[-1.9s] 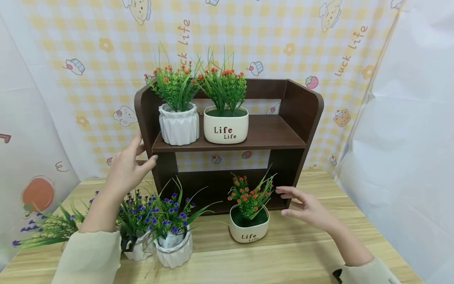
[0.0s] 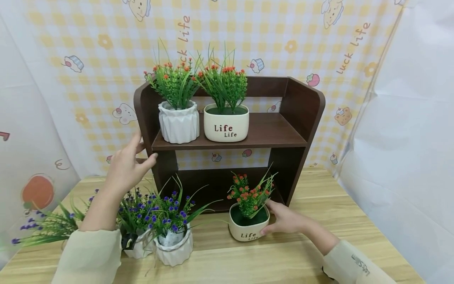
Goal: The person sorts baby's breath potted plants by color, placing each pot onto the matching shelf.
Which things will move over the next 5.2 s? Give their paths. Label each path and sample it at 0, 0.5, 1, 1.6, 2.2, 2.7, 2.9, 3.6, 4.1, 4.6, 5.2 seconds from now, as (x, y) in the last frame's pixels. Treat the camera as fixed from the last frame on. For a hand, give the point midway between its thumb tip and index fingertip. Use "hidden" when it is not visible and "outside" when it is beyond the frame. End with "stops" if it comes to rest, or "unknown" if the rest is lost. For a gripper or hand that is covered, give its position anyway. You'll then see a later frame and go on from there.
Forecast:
cream "Life" pot with orange flowers: (250, 214) (248, 215) (248, 215) (250, 217) (255, 215) (261, 210) (262, 209) (271, 200) (278, 189) (283, 176) (290, 161)
right hand: (255, 219) (252, 219) (253, 219) (254, 222) (261, 221) (268, 220) (269, 219) (278, 210) (285, 201) (290, 189) (296, 171)

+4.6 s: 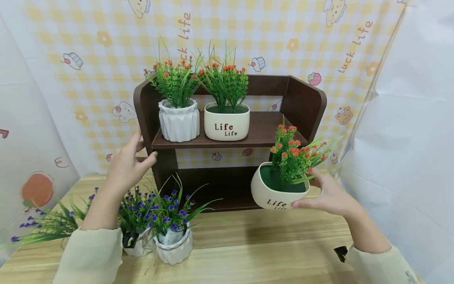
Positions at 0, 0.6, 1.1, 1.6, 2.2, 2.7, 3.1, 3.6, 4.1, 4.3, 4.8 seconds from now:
cream "Life" pot with orange flowers: (284, 176) (291, 161) (296, 146) (297, 130) (295, 116) (287, 111) (283, 111) (279, 110) stops
right hand: (291, 189) (297, 171) (301, 155) (302, 140) (301, 127) (292, 119) (290, 116) stops

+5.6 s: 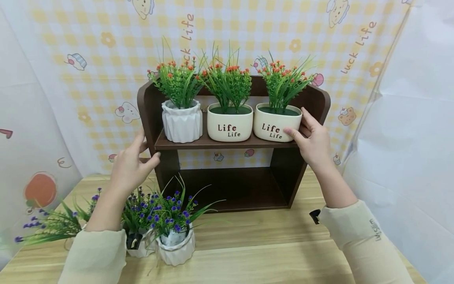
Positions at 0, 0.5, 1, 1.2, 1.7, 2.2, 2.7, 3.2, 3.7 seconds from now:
left hand: (149, 137) (148, 136) (149, 137) (149, 137) (149, 137) (150, 136) (150, 137) (147, 139) (131, 158)
right hand: (292, 116) (293, 120) (309, 142) (315, 148) (308, 159) (302, 167) stops

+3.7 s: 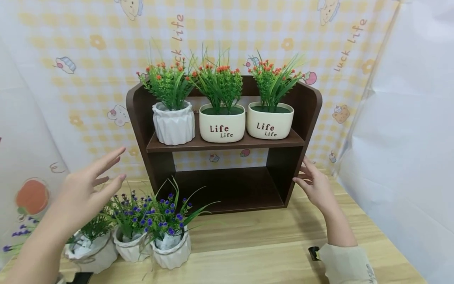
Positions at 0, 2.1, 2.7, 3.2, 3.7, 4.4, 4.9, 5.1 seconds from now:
left hand: (121, 161) (66, 257) (74, 252) (77, 254) (72, 257) (79, 244) (73, 239) (72, 236)

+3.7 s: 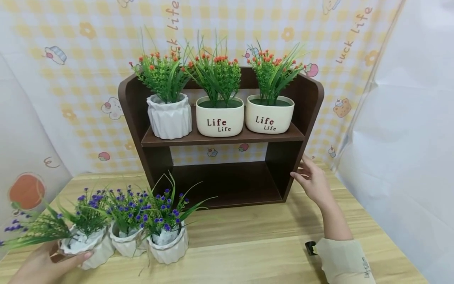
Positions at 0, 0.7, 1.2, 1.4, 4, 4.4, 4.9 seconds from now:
white ribbed pot with purple flowers: (84, 235) (84, 232) (82, 233) (79, 233) (140, 205) (169, 196) (200, 194)
left hand: (69, 253) (76, 240) (68, 235) (67, 232) (130, 191) (161, 208) (196, 202)

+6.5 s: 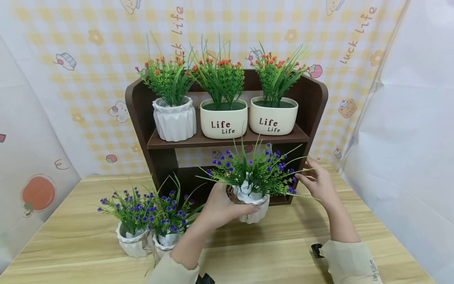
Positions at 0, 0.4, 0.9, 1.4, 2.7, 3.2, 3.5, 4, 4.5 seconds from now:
white ribbed pot with purple flowers: (250, 193) (251, 190) (257, 189) (261, 186) (262, 182) stops
left hand: (252, 192) (252, 188) (254, 185) (256, 182) (257, 180) (260, 181) (259, 179) (251, 184) (249, 195)

